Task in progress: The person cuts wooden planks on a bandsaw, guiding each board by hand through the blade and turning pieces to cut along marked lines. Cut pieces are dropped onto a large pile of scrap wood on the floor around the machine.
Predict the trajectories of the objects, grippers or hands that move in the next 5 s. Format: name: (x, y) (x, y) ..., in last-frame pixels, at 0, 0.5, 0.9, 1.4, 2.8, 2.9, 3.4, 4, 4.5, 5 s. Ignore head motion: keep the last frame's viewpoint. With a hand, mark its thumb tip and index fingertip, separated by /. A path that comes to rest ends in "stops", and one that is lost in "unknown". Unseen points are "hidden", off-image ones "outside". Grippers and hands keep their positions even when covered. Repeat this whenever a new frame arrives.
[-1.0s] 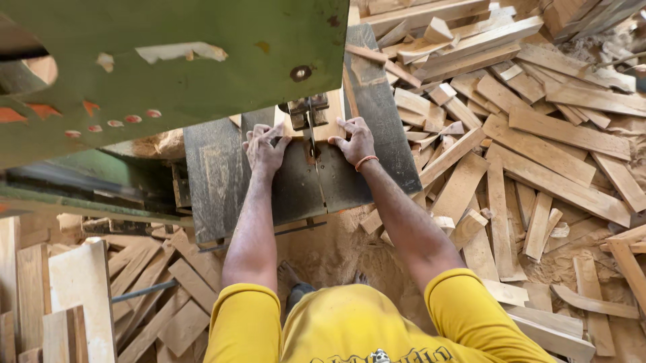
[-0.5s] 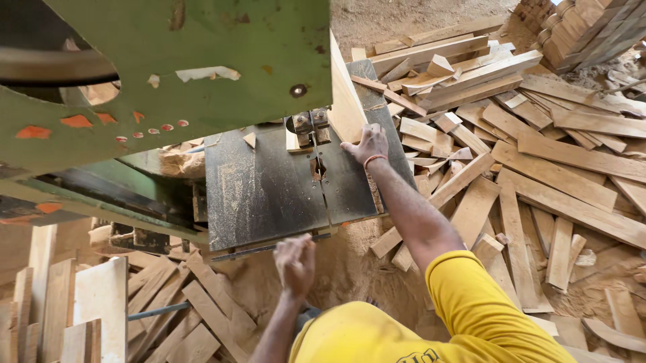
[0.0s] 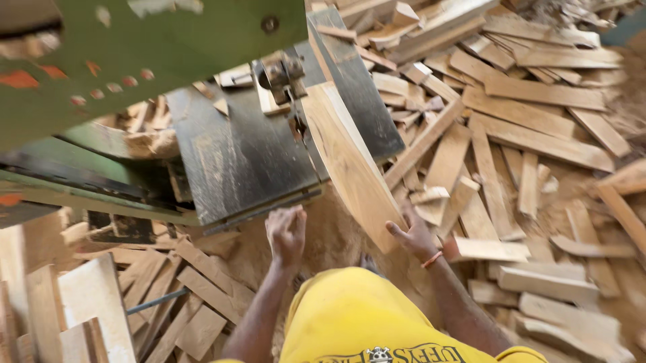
curved wooden plank: (352, 166) (349, 221) (338, 209) (336, 205) (328, 196) (328, 195) (322, 191) (318, 186) (310, 179) (306, 174)
left hand: (303, 213)/(300, 208) (317, 179)/(293, 162) (304, 170)/(282, 155) (302, 165)/(281, 151) (296, 153)/(277, 140) (295, 152)/(276, 139) (292, 147)/(273, 133) (289, 138)/(270, 123) (293, 170)/(269, 150) (292, 162)/(272, 147)
right hand: (385, 223)/(394, 200) (394, 277)/(394, 257) (389, 263)/(389, 244) (386, 258)/(385, 239) (374, 246)/(373, 229) (374, 245)/(372, 229) (367, 241)/(366, 225) (356, 236)/(359, 219) (345, 231)/(347, 214) (337, 227)/(340, 211)

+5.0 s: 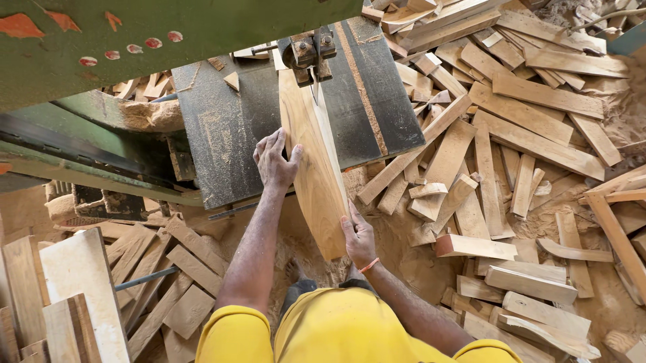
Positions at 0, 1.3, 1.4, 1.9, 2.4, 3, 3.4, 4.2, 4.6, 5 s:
curved wooden plank: (314, 161) (306, 162) (305, 159) (296, 146) (311, 164) (325, 148) (324, 149) (322, 143) (321, 140) (319, 137)
left hand: (299, 147)/(279, 130) (294, 142)/(276, 123) (293, 139)/(275, 121) (288, 118)/(270, 100) (293, 151)/(268, 129) (308, 151)/(276, 136) (307, 152)/(276, 137) (306, 145)/(275, 130) (304, 140)/(273, 126) (302, 136)/(272, 122)
right hand: (343, 219)/(346, 202) (331, 216)/(337, 200) (327, 213)/(335, 197) (315, 197)/(325, 181) (350, 214)/(352, 200) (392, 180)/(388, 175) (392, 183)/(388, 177) (388, 176)/(385, 171) (384, 172)/(381, 167) (383, 170)/(379, 165)

